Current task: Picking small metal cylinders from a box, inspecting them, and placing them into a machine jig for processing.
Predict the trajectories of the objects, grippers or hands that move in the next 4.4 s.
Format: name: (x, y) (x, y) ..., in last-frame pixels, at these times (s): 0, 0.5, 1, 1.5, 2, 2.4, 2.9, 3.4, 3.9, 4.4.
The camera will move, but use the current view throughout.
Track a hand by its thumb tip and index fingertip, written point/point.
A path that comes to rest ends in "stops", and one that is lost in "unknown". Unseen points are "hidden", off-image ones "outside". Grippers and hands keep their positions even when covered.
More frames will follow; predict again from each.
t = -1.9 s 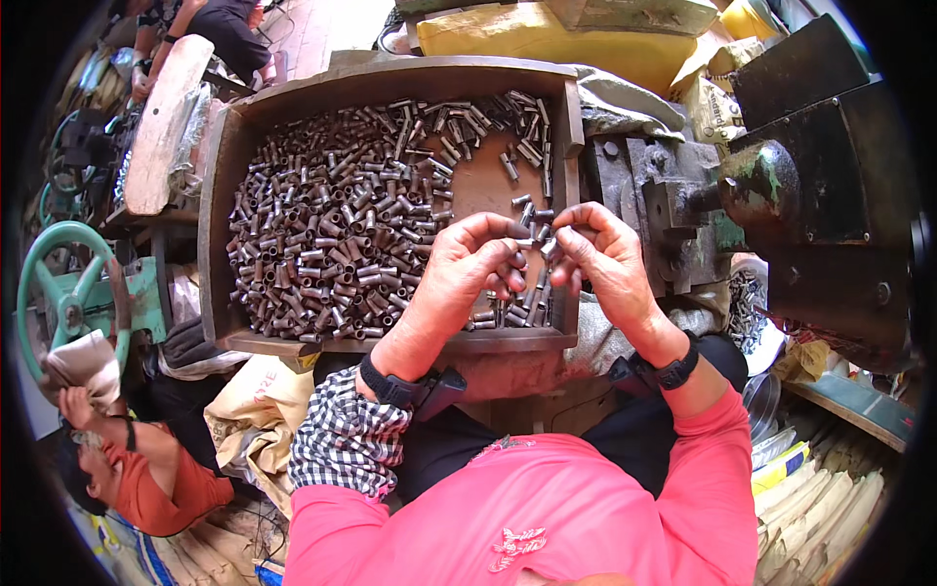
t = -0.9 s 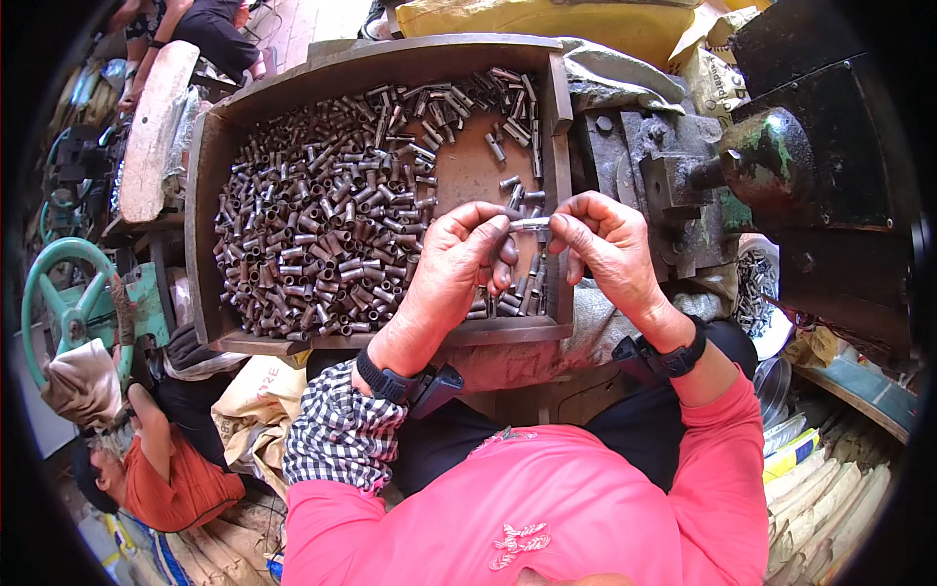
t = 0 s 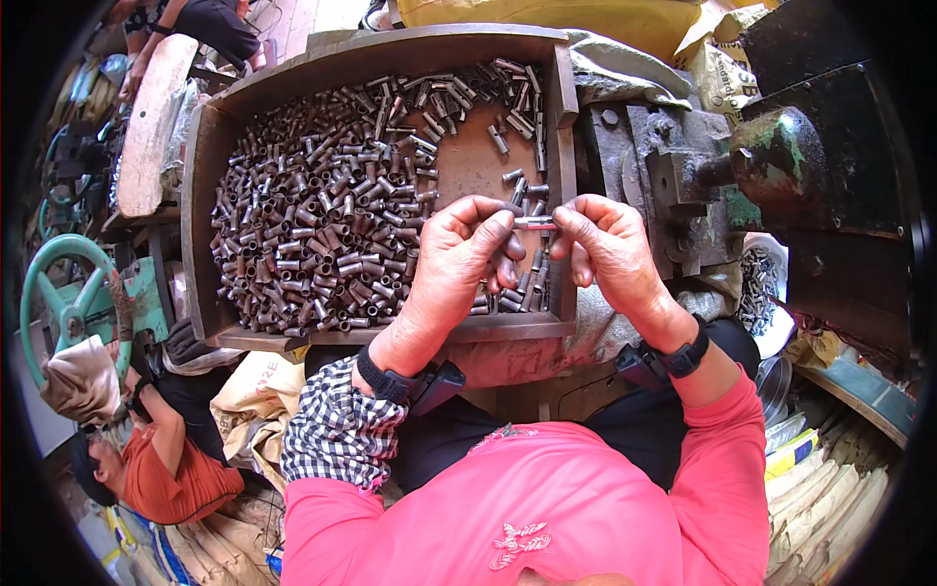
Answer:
small dark metal sleeve: (521, 223) (534, 241) (497, 230) (431, 206) (440, 212) (447, 216) (455, 222) (461, 223) (468, 226) (491, 239)
small shiny metal cylinder: (542, 223) (547, 238) (509, 223) (439, 201) hidden hidden hidden hidden hidden hidden
small dark metal sleeve: hidden hidden hidden hidden hidden (469, 239) (506, 232) (510, 230) (515, 237) (533, 245)
small shiny metal cylinder: hidden hidden hidden hidden (538, 237) (529, 220) (531, 233) (535, 230) (537, 237) (542, 245)
left hand: (504, 214)/(513, 216) (531, 245)/(530, 241) (493, 237)/(505, 205) (429, 209)/(438, 186) (465, 234)/(450, 223) (461, 236)/(453, 224) (488, 224)/(495, 218) (495, 226)/(501, 219) (500, 223)/(505, 225) (526, 241)/(528, 247)
right hand: (566, 212)/(555, 226) (563, 227)/(558, 240) (555, 216)/(551, 225) (522, 203)/(518, 192) (538, 250)/(558, 234) (540, 241)/(534, 220) (553, 221)/(549, 219) (557, 232)/(555, 222) (556, 235)/(554, 225) (556, 237)/(557, 229)

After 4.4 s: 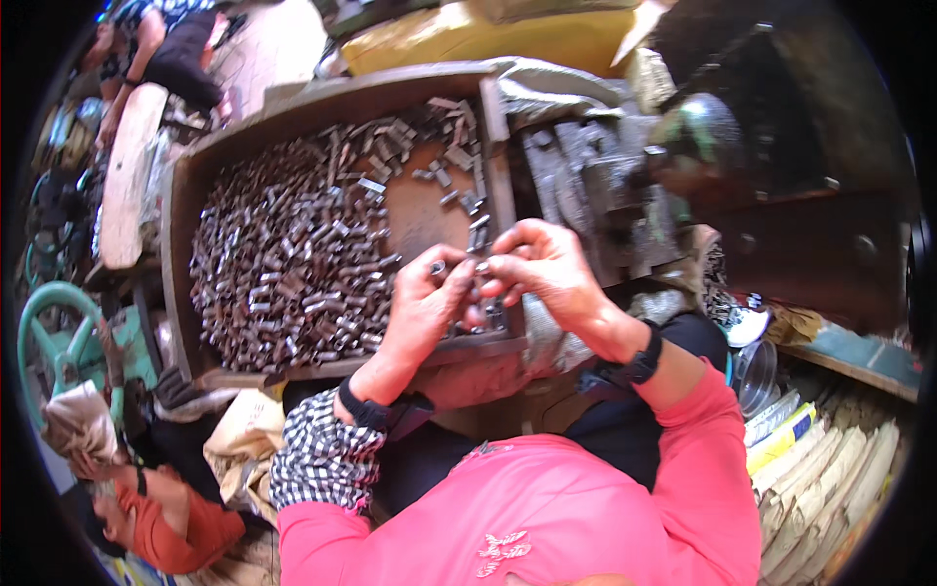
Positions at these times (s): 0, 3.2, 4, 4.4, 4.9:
left hand: (470, 266)/(474, 271) (581, 194)/(578, 188) (446, 280)/(448, 260) (453, 296)/(441, 269) (453, 297)/(437, 280)

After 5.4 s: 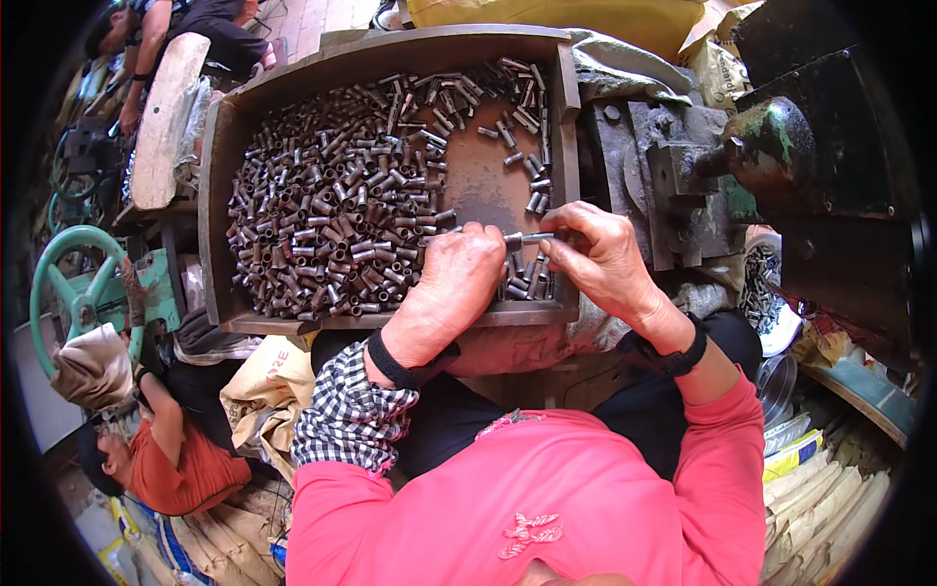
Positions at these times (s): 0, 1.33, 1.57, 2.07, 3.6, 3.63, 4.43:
small dark metal sleeve: (512, 239) (518, 230) (523, 228) (534, 263) hidden hidden hidden
small shiny metal cylinder: (537, 237) (538, 233) (541, 230) (550, 261) hidden hidden hidden
left hand: (491, 255)/(482, 249) (500, 222)/(512, 217) (511, 224)/(518, 221) (538, 269)/(545, 248) (502, 246)/(500, 229) (507, 249)/(502, 232) (497, 245)/(489, 235)
right hand: (553, 240)/(552, 229) (557, 228)/(555, 225) (564, 225)/(559, 221) (568, 241)/(567, 234) (523, 130)/(522, 125) (522, 129)/(522, 124) (544, 233)/(560, 219)

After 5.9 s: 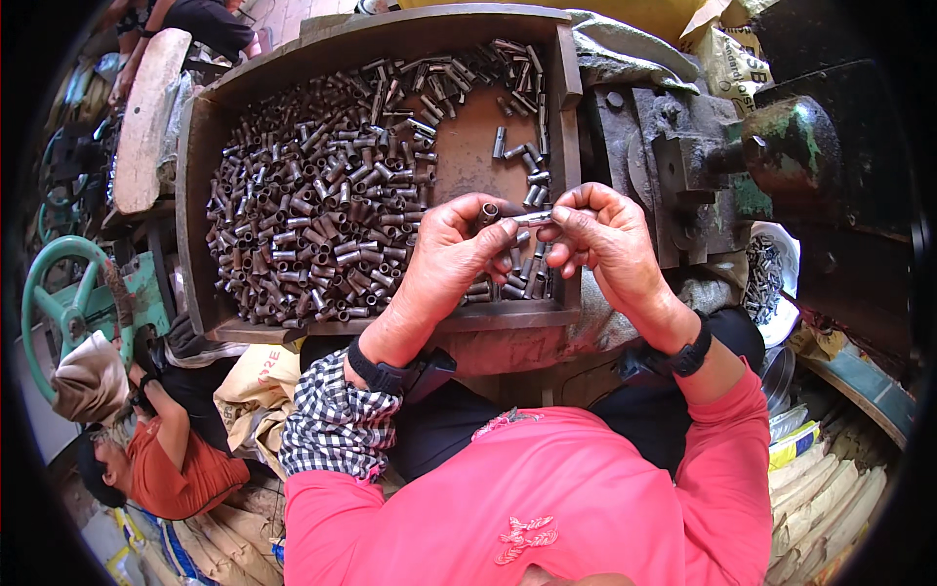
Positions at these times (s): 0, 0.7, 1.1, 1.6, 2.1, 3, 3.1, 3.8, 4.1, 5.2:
small dark metal sleeve: (490, 212) hidden hidden hidden (479, 279) (455, 431) (464, 439) (563, 329) (608, 170) hidden
small shiny metal cylinder: (533, 218) (522, 242) (513, 254) (502, 270) (488, 289) (474, 430) (484, 435) (587, 320) (622, 167) hidden
small shiny metal cylinder: hidden hidden hidden (521, 220) (551, 331) (521, 445) (521, 448) (623, 347) (652, 185) (651, 166)
left hand: (513, 226)/(517, 215) (516, 250)/(528, 206) (480, 248)/(488, 236) (484, 263)/(480, 254) (508, 311)/(514, 296) (494, 449)/(502, 431) (501, 455)/(506, 438) (606, 340)/(609, 320) (641, 187)/(631, 179) (657, 171)/(645, 165)
right hand: (566, 208)/(560, 209) (537, 220)/(537, 219) (507, 155)/(498, 141) (540, 224)/(538, 211) (574, 333)/(569, 315) (554, 448)/(550, 427) (548, 453)/(547, 431) (787, 429)/(809, 417) (865, 307)/(879, 297) unknown

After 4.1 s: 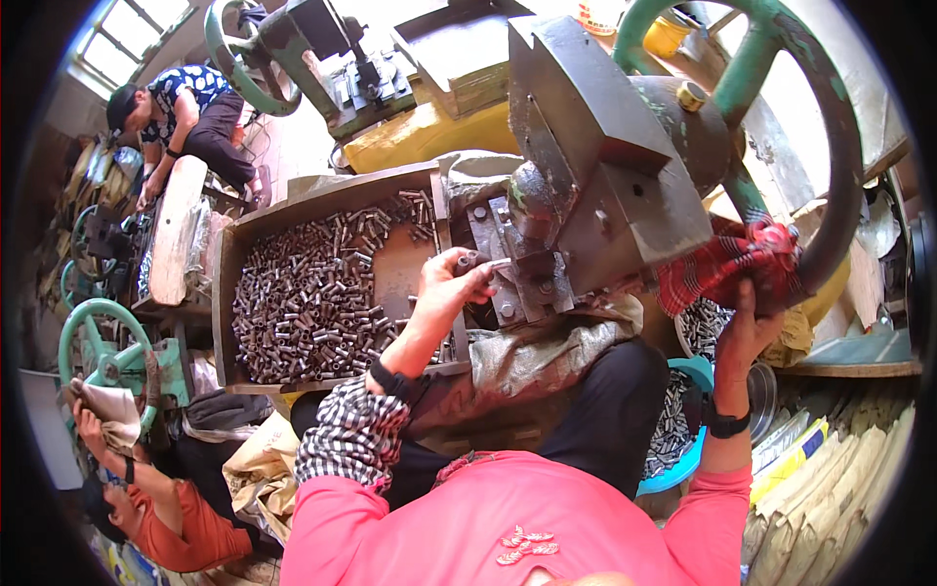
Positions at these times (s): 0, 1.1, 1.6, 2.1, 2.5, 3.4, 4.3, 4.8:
green handwheel with red plaid cloth: (739, 139) (803, 161) (790, 163) (797, 179) (819, 183) (815, 192) hidden hidden
left hand: (488, 267)/(486, 264) (509, 253)/(505, 251) (506, 257)/(502, 250) (497, 254)/(504, 246) (511, 252)/(509, 246) (503, 252)/(509, 247) (416, 328)/(415, 315) (429, 356)/(421, 340)
right hand: (742, 275)/(764, 257) (844, 147)/(832, 123) (809, 269)/(827, 233) (820, 175)/(833, 127) (757, 303)/(777, 276) (849, 226)/(845, 189) unknown

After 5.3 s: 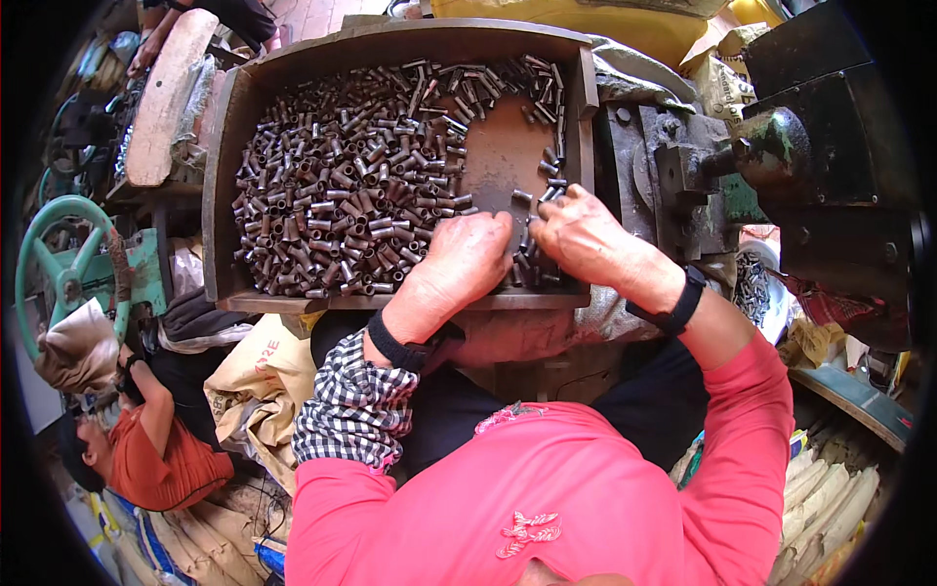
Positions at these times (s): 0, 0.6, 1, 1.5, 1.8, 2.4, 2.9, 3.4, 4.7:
left hand: (504, 253)/(493, 241) (512, 230)/(502, 219) (499, 191)/(491, 186) (495, 224)/(507, 209) (493, 221)/(498, 211) (519, 208)/(525, 202) (516, 201)/(526, 199) (523, 203)/(532, 211) (484, 236)/(491, 227)
right hand: (552, 241)/(553, 238) (565, 235)/(562, 228) (530, 213)/(530, 194) (567, 212)/(557, 204) (568, 213)/(558, 207) (567, 212)/(558, 212) (566, 205)/(556, 208) (562, 210)/(558, 205) (487, 138)/(465, 114)

